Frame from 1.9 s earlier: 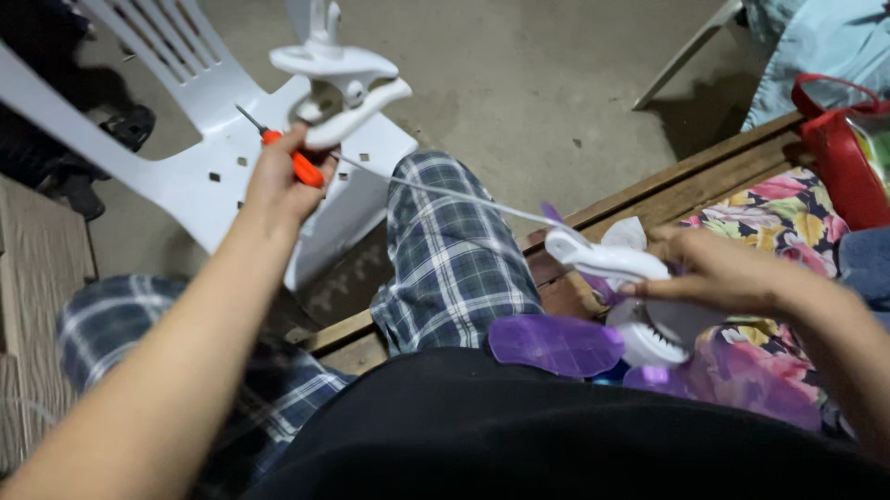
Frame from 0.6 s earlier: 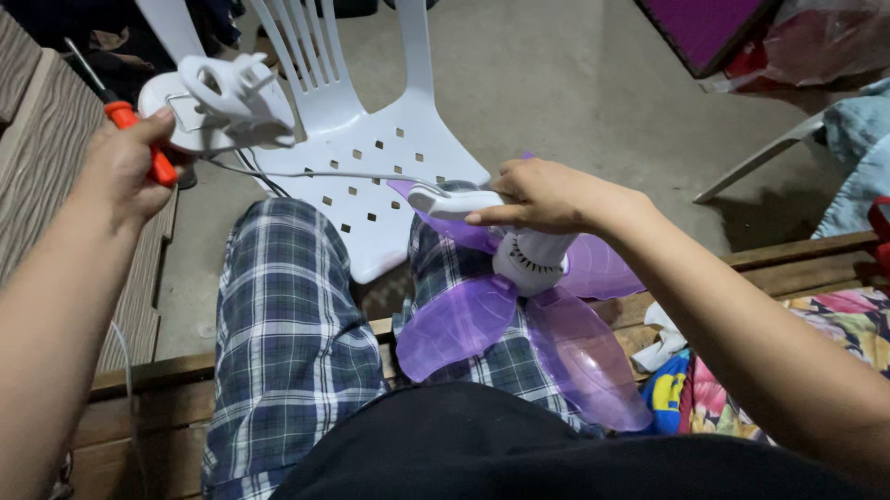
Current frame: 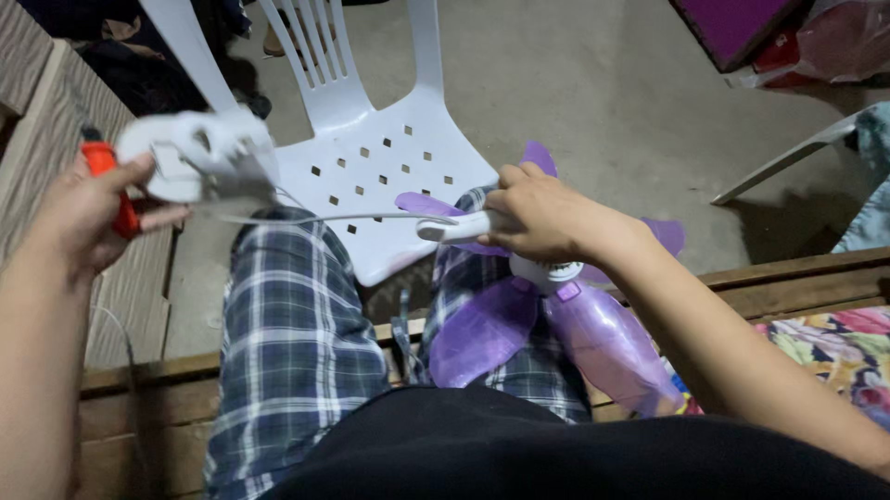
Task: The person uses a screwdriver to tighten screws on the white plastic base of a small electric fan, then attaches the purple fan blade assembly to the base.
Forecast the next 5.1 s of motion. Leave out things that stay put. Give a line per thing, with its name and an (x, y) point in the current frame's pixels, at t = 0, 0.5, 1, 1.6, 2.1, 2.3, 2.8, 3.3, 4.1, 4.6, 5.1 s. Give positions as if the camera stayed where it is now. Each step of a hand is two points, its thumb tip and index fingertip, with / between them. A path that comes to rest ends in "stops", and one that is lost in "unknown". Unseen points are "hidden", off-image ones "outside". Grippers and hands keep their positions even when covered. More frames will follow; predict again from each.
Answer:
orange-handled screwdriver: (100, 160) (57, 173) (285, 225) (292, 209) (333, 153) (358, 137) (400, 128) (416, 124) (432, 92) (448, 93) (419, 169)
white fan clip base: (197, 157) (184, 187) (375, 275) (384, 236) (427, 202) (449, 208) (461, 218) (450, 220) (446, 213) (450, 220) (460, 216)
fan head with purple blades: (547, 267) (550, 258) (549, 257) (551, 254) (568, 273) (599, 323) (598, 348) (605, 344) (607, 338) (606, 337) (598, 338)
left hand: (149, 159)/(153, 151) (116, 176)/(126, 174) (319, 235)/(326, 240) (324, 211)/(330, 215) (370, 163)/(375, 168) (395, 158)/(398, 170) (422, 163)/(412, 171) (428, 163)/(420, 170) (430, 136)/(416, 145) (445, 136)/(431, 145) (462, 167)/(452, 171)
right hand: (483, 244)/(494, 220) (464, 234)/(499, 214) (460, 209)/(488, 219) (484, 183)/(507, 204) (546, 155)/(545, 203) (567, 180)/(575, 236) (583, 211)/(585, 266) (578, 207)/(569, 250) (554, 209)/(544, 246) (506, 256)/(505, 233) (525, 242)/(518, 238)

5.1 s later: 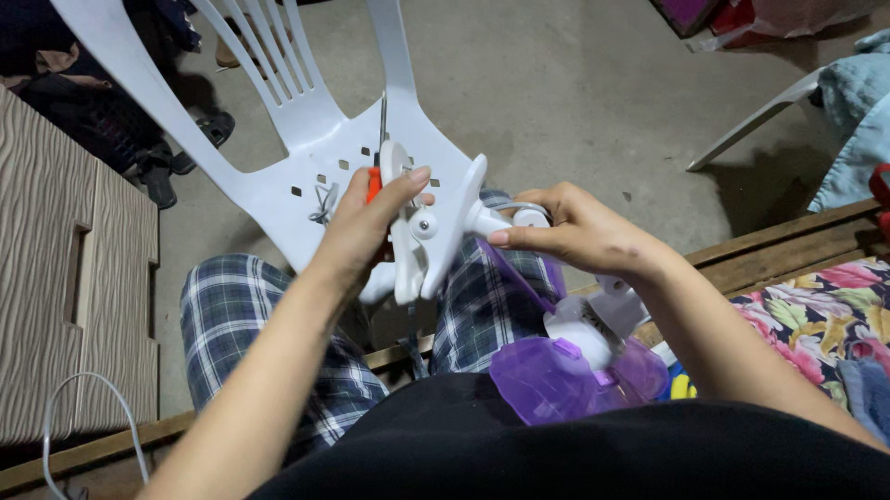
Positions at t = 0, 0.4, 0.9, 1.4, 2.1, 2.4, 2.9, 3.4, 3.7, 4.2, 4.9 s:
orange-handled screwdriver: (375, 181) (358, 206) (366, 155) (390, 158) (373, 198) (386, 158) (439, 80) (445, 78) (452, 69) (441, 88) (373, 158)
white fan clip base: (427, 224) (419, 235) (424, 210) (434, 221) (434, 232) (440, 201) (464, 150) (462, 150) (463, 148) (460, 159) (426, 199)
fan head with purple blades: (584, 331) (582, 332) (581, 334) (577, 327) (581, 332) (582, 326) (587, 311) (588, 309) (588, 309) (590, 313) (578, 305)
left hand: (419, 173)/(412, 177) (394, 195)/(407, 206) (416, 164)/(410, 171) (437, 174)/(421, 185) (413, 187)/(423, 201) (432, 152)/(431, 175) (484, 97)/(467, 125) (481, 102)/(468, 134) (487, 98)/(474, 134) (474, 103)/(463, 137) (415, 159)/(421, 170)
right hand: (497, 242)/(491, 237) (527, 162)/(507, 216) (514, 160)/(492, 212) (501, 193)/(479, 218) (516, 197)/(492, 214) (514, 196)/(503, 241) (523, 170)/(494, 191) (521, 172)/(493, 186) (519, 171)/(499, 195) (520, 174)/(493, 198) (512, 201)/(501, 231)

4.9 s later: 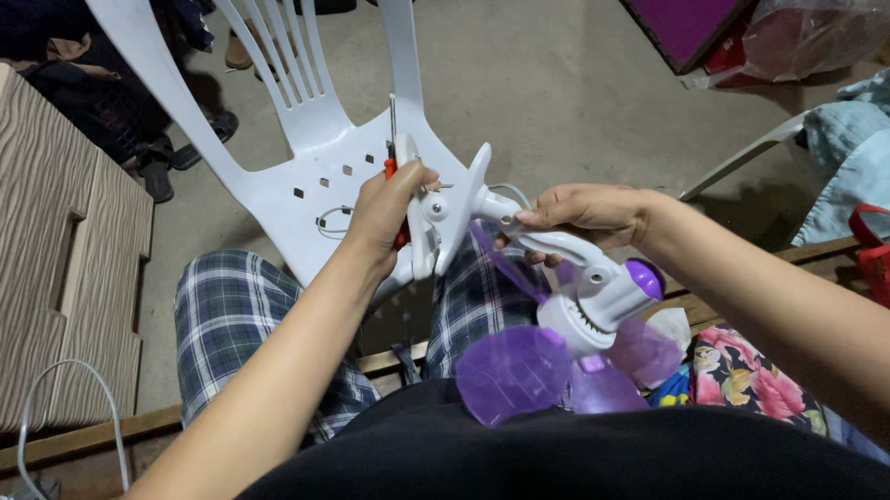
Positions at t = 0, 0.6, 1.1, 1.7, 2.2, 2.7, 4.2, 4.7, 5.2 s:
orange-handled screwdriver: (391, 167) (335, 192) (310, 209) (321, 201) (367, 276) (360, 272) (362, 281) (364, 290) (358, 298)
white fan clip base: (438, 208) (410, 201) (384, 210) (393, 202) (409, 254) (404, 249) (400, 246) (403, 253) (395, 261)
fan head with purple blades: (577, 319) (611, 273) (593, 278) (594, 264) (544, 268) (543, 267) (552, 255) (554, 255) (541, 264)
left hand: (430, 170)/(435, 181) (401, 206)/(392, 183) (375, 222)/(372, 193) (382, 209)/(376, 183) (393, 246)/(389, 230) (388, 242)/(383, 229) (380, 246)/(385, 229) (381, 255)/(382, 240) (376, 266)/(384, 246)
right hand: (520, 216)/(506, 244) (479, 276)/(488, 250) (472, 263)/(462, 258) (492, 232)/(470, 206) (469, 253)/(470, 195) (471, 243)/(496, 213) (661, 398)/(654, 411) (616, 403)/(618, 400) (637, 390)/(637, 385)

